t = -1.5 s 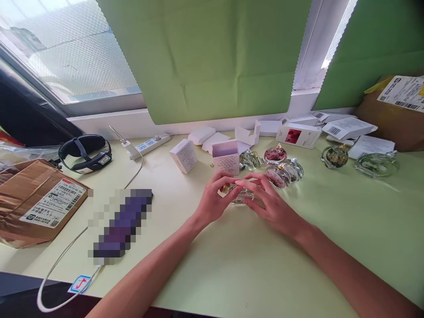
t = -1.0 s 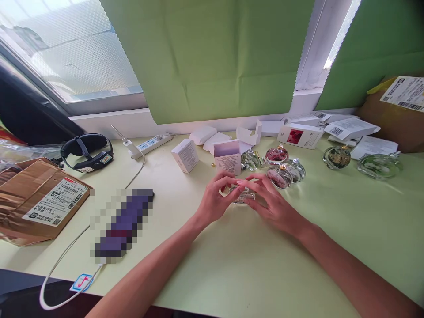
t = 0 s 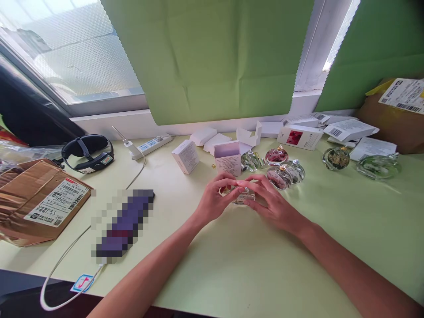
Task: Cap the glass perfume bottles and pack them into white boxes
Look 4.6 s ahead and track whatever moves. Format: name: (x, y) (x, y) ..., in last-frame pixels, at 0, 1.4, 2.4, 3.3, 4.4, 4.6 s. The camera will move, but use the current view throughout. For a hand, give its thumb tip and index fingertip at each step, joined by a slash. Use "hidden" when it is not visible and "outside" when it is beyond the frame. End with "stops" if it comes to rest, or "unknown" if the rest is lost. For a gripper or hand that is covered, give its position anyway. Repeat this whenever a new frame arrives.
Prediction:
right hand: (249, 201)/(237, 183) (247, 197)/(247, 171) (247, 197)/(247, 170) (247, 196)/(250, 167) (249, 197)/(252, 167) (265, 198)/(263, 166)

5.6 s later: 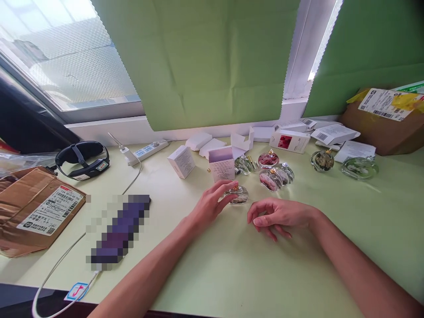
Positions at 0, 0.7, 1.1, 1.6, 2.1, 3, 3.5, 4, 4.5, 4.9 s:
gold bottle cap: hidden (215, 187) (223, 180) (233, 184) (231, 182) (234, 184) (232, 185) (233, 184) (227, 178) (217, 175)
left hand: (234, 198)/(239, 185) (222, 188)/(222, 183) (226, 185)/(227, 172) (230, 189)/(237, 172) (231, 187)/(235, 176) (237, 191)/(237, 181) (234, 190)/(232, 176) (236, 191)/(234, 179) (229, 184)/(228, 173) (217, 174)/(218, 168)
right hand: (256, 225)/(250, 224) (248, 193)/(248, 184) (243, 198)/(240, 183) (244, 199)/(240, 176) (244, 200)/(239, 176) (244, 201)/(238, 176) (242, 202)/(232, 180) (242, 201)/(234, 179) stops

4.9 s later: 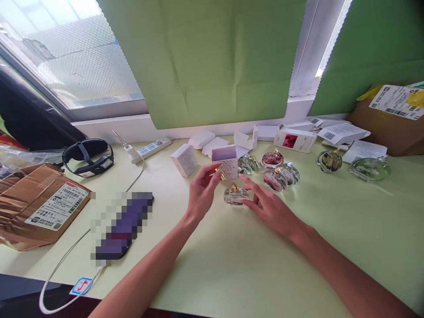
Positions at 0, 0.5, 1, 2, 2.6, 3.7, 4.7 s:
clear glass perfume bottle: (236, 196) (236, 195) (239, 196) (239, 196) (239, 196) (255, 184) (257, 184)
gold bottle cap: (221, 174) (215, 186) (218, 193) (218, 193) (218, 193) hidden hidden
left hand: (220, 173)/(221, 166) (227, 181)/(232, 177) (236, 188)/(239, 183) (237, 190)/(241, 187) (236, 190)/(241, 184) (252, 178)/(256, 176) (251, 178)/(255, 175)
right hand: (245, 202)/(239, 177) (246, 200)/(242, 173) (247, 201)/(242, 174) (246, 201)/(241, 174) (247, 200)/(248, 170) (258, 187)/(264, 161) (257, 187)/(265, 161)

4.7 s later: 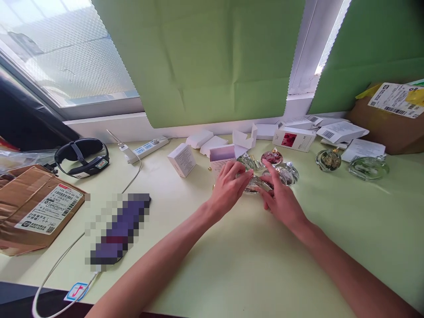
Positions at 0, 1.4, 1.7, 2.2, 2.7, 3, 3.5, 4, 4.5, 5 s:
clear glass perfume bottle: (256, 185) (254, 186) (250, 185) (242, 190) (239, 194) (238, 197) (236, 196) (238, 194) (238, 197) (242, 193)
gold bottle cap: hidden hidden (218, 185) (221, 178) (232, 182) (230, 182) (231, 175) (227, 181) (234, 181) (240, 181)
left hand: (250, 178)/(254, 175) (246, 179)/(254, 172) (226, 182)/(227, 176) (221, 184)/(222, 178) (229, 183)/(230, 176) (233, 187)/(237, 174) (225, 182)/(228, 168) (231, 184)/(227, 172) (236, 189)/(242, 174) (235, 189)/(242, 176)
right hand: (257, 187)/(264, 161) (256, 188)/(261, 164) (256, 189)/(262, 162) (252, 194)/(255, 166) (248, 197)/(251, 169) (246, 200)/(247, 172) (246, 199)/(247, 172) (248, 197)/(250, 169) (246, 200)/(246, 173) (252, 195)/(243, 174)

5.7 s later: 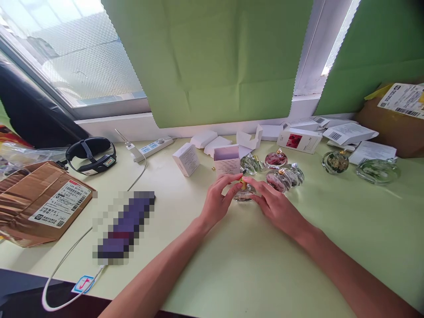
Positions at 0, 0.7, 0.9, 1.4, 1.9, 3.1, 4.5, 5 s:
clear glass perfume bottle: (244, 193) (243, 195) (243, 197) (228, 152) (239, 163) (238, 169) (241, 172) hidden
gold bottle cap: (243, 185) (242, 184) (244, 182) (238, 130) (236, 144) (233, 160) (234, 169) (232, 174)
white perfume box with printed text: (227, 162) (227, 164) (227, 165) (229, 174) (241, 183) stops
left hand: (240, 186)/(244, 177) (220, 174)/(218, 160) (220, 173)/(219, 162) (222, 175)/(222, 166) (234, 184)/(228, 171) (232, 180)/(229, 166) (235, 176)/(242, 172) (227, 171)/(231, 166)
right hand: (254, 197)/(243, 177) (250, 199)/(249, 172) (250, 198)/(248, 177) (236, 154)/(237, 142) (245, 161)/(240, 149) (245, 171)/(241, 166) (249, 177)/(246, 171) (261, 164)/(250, 154)

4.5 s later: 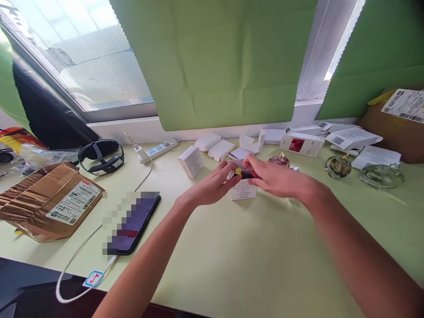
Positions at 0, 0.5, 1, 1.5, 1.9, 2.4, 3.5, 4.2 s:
left hand: (239, 178)/(245, 175) (231, 174)/(235, 168) (234, 181)/(240, 175) (239, 187)/(246, 175) (233, 182)/(231, 165) (231, 175)/(226, 173) (231, 176)/(233, 178) (233, 179)/(241, 176)
right hand: (252, 180)/(249, 174) (264, 168)/(253, 158) (257, 169)/(252, 165) (254, 173)/(245, 171) (251, 180)/(241, 166) (248, 168)/(242, 164) (246, 172)/(239, 172) (247, 179)/(240, 172)

